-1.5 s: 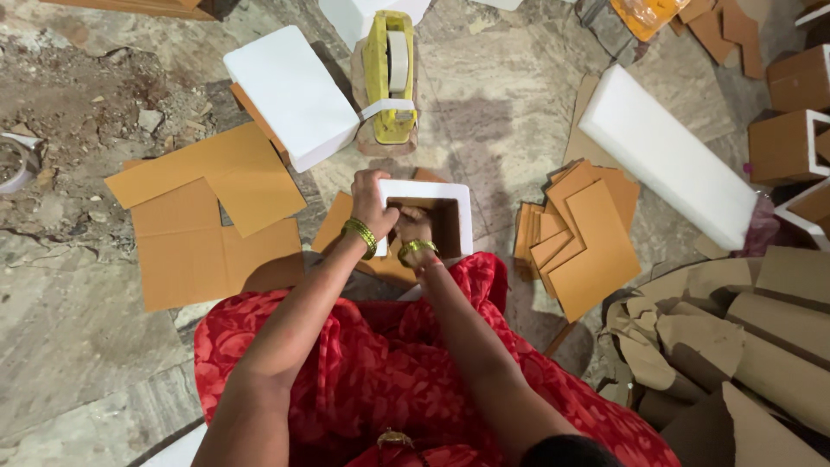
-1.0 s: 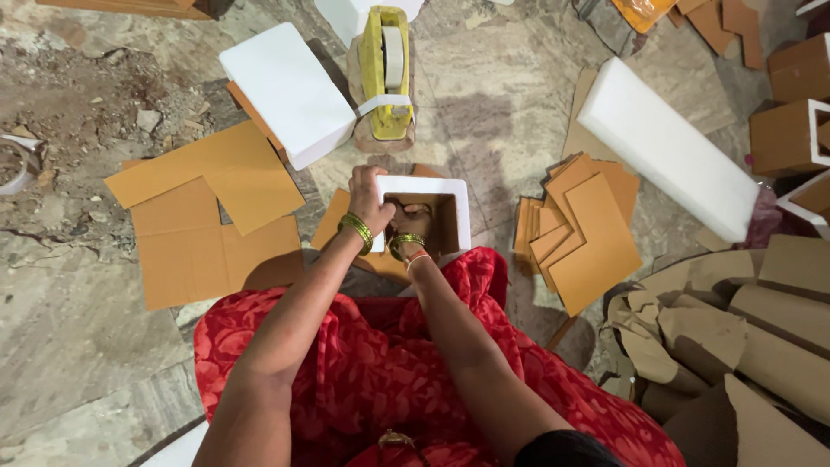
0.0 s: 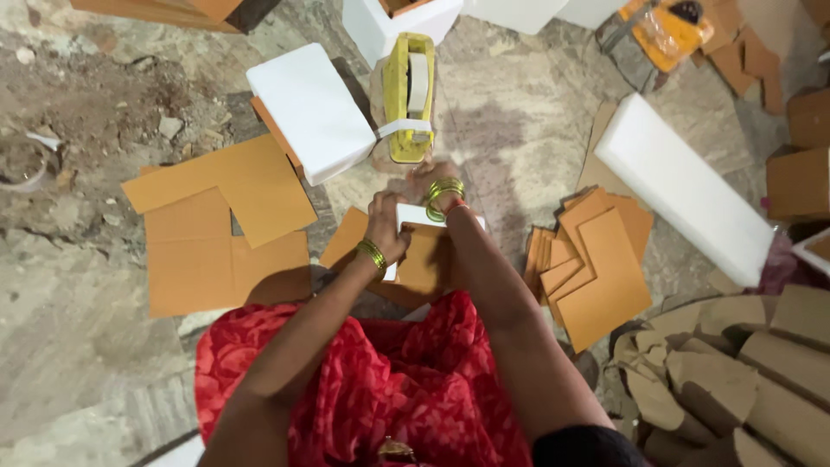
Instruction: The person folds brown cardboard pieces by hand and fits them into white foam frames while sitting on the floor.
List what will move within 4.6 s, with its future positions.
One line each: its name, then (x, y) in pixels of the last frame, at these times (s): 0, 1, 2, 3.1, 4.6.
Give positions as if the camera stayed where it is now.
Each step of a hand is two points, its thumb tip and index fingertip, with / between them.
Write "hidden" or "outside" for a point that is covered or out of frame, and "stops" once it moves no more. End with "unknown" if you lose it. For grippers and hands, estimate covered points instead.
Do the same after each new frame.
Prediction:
left hand: (405, 224)/(407, 193) (416, 233)/(417, 201) (408, 223)/(416, 197) (412, 225)/(426, 200) (419, 222)/(403, 201)
right hand: (412, 173)/(413, 174) (416, 235)/(422, 216) (456, 154)/(466, 149) (421, 245)/(416, 246) (413, 190)/(421, 188)

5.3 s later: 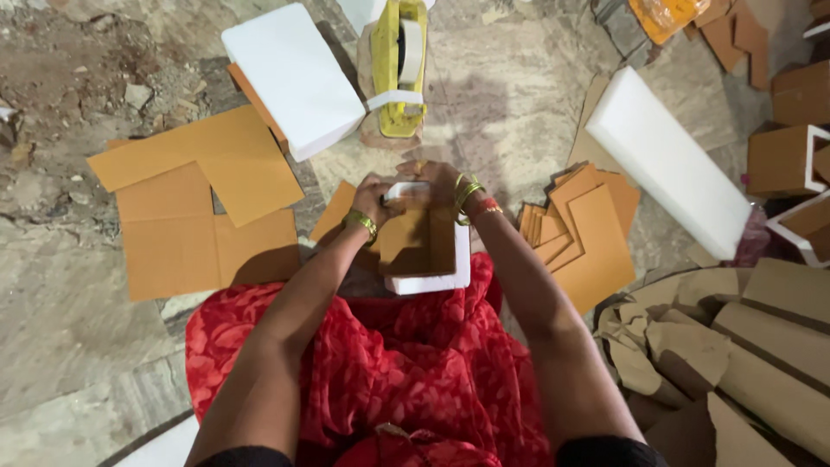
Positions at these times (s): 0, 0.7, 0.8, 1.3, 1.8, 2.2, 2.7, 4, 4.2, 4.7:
white foam frame with cardboard lining: (425, 237) (410, 219) (404, 218) (406, 216) (406, 216) (411, 210) (421, 206) (429, 211) (430, 212) (417, 209)
left hand: (399, 190)/(392, 186) (399, 193)/(402, 180) (397, 189)/(405, 181) (405, 184)/(404, 179) (373, 196)/(379, 159) (400, 194)/(399, 166) (405, 184)/(406, 164) (399, 190)/(411, 172) (410, 197)/(411, 173) (406, 192)/(408, 173)
right hand: (400, 203)/(403, 171) (457, 185)/(464, 155) (447, 171)/(457, 136) (422, 183)/(419, 165) (418, 182)/(422, 168) (426, 183)/(435, 175) (426, 89)/(428, 97) (410, 198)/(412, 196) (407, 192)/(419, 196) (428, 160)/(424, 158)

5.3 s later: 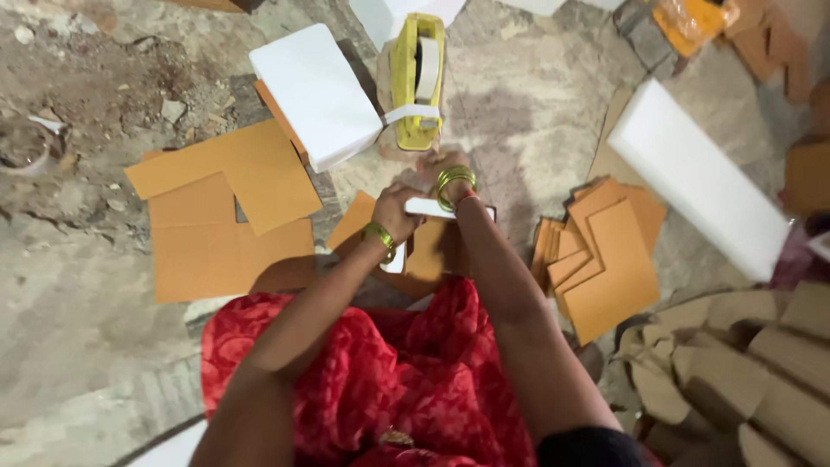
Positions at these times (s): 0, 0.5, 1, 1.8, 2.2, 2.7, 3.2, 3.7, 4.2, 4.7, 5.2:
white foam frame with cardboard lining: (433, 237) (435, 232) (440, 239) (448, 242) (455, 244) (435, 228) (438, 222) (448, 199) (478, 239) (482, 255) (487, 251)
yellow-brown L-shaped cardboard piece: (240, 162) (240, 162) (240, 162) (240, 162) (240, 162) (191, 158) (182, 153) (173, 154) (179, 154) (188, 149) (181, 159)
wide orange-brown creased cardboard piece: (205, 253) (205, 253) (205, 253) (205, 253) (205, 253) (205, 247) (218, 246) (204, 247) (201, 251) (227, 251) (227, 251)
left hand: (424, 211)/(425, 195) (425, 214)/(422, 195) (431, 222)/(435, 199) (429, 223)/(430, 203) (434, 223)/(437, 198) (301, 173)/(252, 157) (305, 174)/(226, 152) (267, 166)/(229, 144) (286, 161)/(211, 138) (276, 170)/(217, 117) (254, 166)/(237, 141)
right hand: (419, 151)/(422, 154) (416, 167)/(428, 165) (424, 183)/(433, 179) (438, 196)/(446, 200) (450, 176)/(449, 172) (447, 210)/(451, 200) (449, 209)/(455, 195) (492, 187)/(497, 181) (509, 240)/(525, 236) (512, 253)/(532, 242) (515, 249)/(533, 241)

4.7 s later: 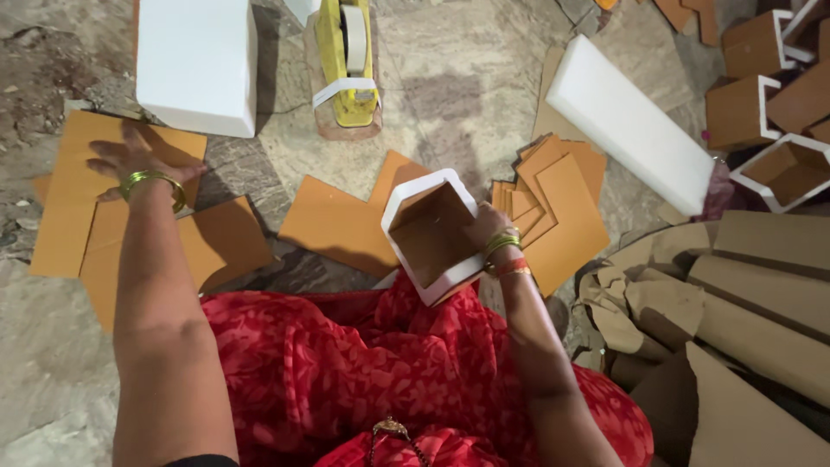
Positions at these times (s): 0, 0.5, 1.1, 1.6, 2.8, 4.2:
white foam frame with cardboard lining: (434, 233) (440, 229) (455, 225) (451, 249) (435, 293) (594, 285)
yellow-brown L-shaped cardboard piece: (97, 158) (91, 171) (370, 227) (374, 312) stops
left hand: (205, 172)/(129, 122) (180, 170)/(156, 145) (352, 272)/(359, 247) (405, 247)/(386, 187) (362, 277)/(351, 225) (396, 302)/(387, 295)
right hand: (463, 226)/(481, 213) (466, 223)/(483, 213) (484, 222)/(491, 207) (481, 238)/(498, 220) (475, 293)/(488, 258) (646, 294)/(680, 262)

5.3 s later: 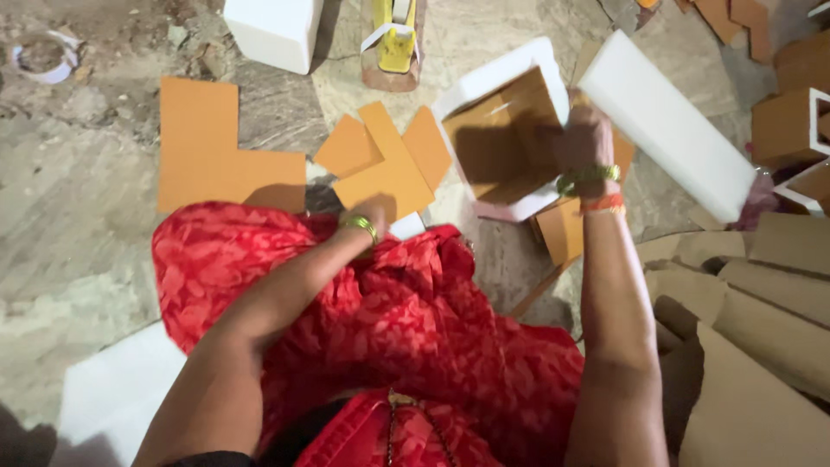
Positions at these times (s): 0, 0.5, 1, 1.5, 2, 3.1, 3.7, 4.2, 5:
white foam frame with cardboard lining: (506, 130) (464, 177) (424, 168) (421, 169) (421, 172) (415, 174) (422, 172) (416, 165) (424, 178)
yellow-brown L-shaped cardboard piece: (392, 179) (374, 123) (342, 127) (325, 107) (335, 122) (339, 111) (369, 134) (392, 57) (392, 55)
left hand: (382, 221)/(378, 220) (356, 176)/(365, 151) (334, 153)/(323, 131) (355, 156)/(330, 133) (351, 151)/(340, 135) (363, 154)/(361, 150) (398, 172)/(378, 150) (384, 165)/(374, 129) (389, 171)/(372, 138)
right hand: (533, 127)/(559, 106) (490, 158)/(483, 136) (438, 151)/(434, 132) (434, 151)/(430, 133) (434, 155)/(435, 136) (426, 159)/(430, 143) (422, 162)/(424, 142) (409, 113)/(420, 105) (404, 136)/(402, 132)

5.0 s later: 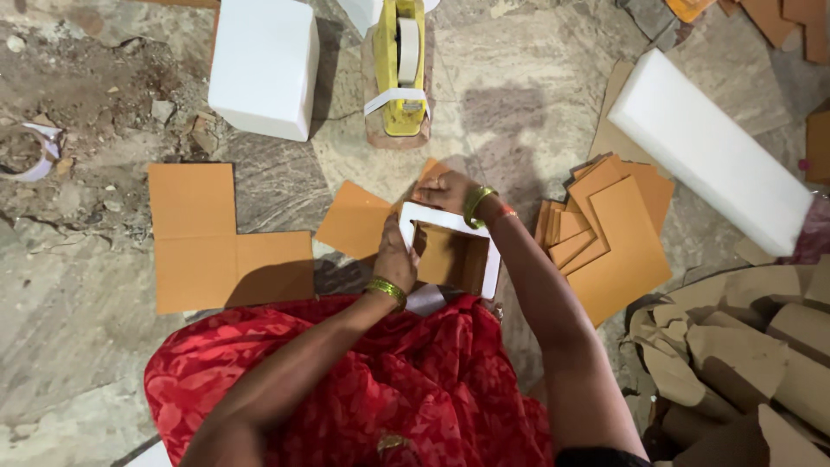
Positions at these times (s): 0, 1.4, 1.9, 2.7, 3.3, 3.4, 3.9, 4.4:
white foam frame with cardboard lining: (449, 250) (426, 208) (438, 210) (439, 213) (431, 217) (429, 215) (436, 232) (447, 242)
left hand: (410, 249)/(388, 215) (401, 197)/(389, 152) (404, 197)/(391, 152) (401, 206)/(392, 163) (402, 213)/(393, 168) (402, 212)/(393, 168) (408, 220)/(405, 175) (419, 220)/(416, 176)
right hand: (422, 203)/(420, 196) (430, 134)/(426, 131) (415, 213)/(413, 213) (414, 194)/(421, 197) (419, 127)/(416, 133) (417, 126)/(413, 129) (421, 189)/(426, 190) (437, 196)/(443, 187)

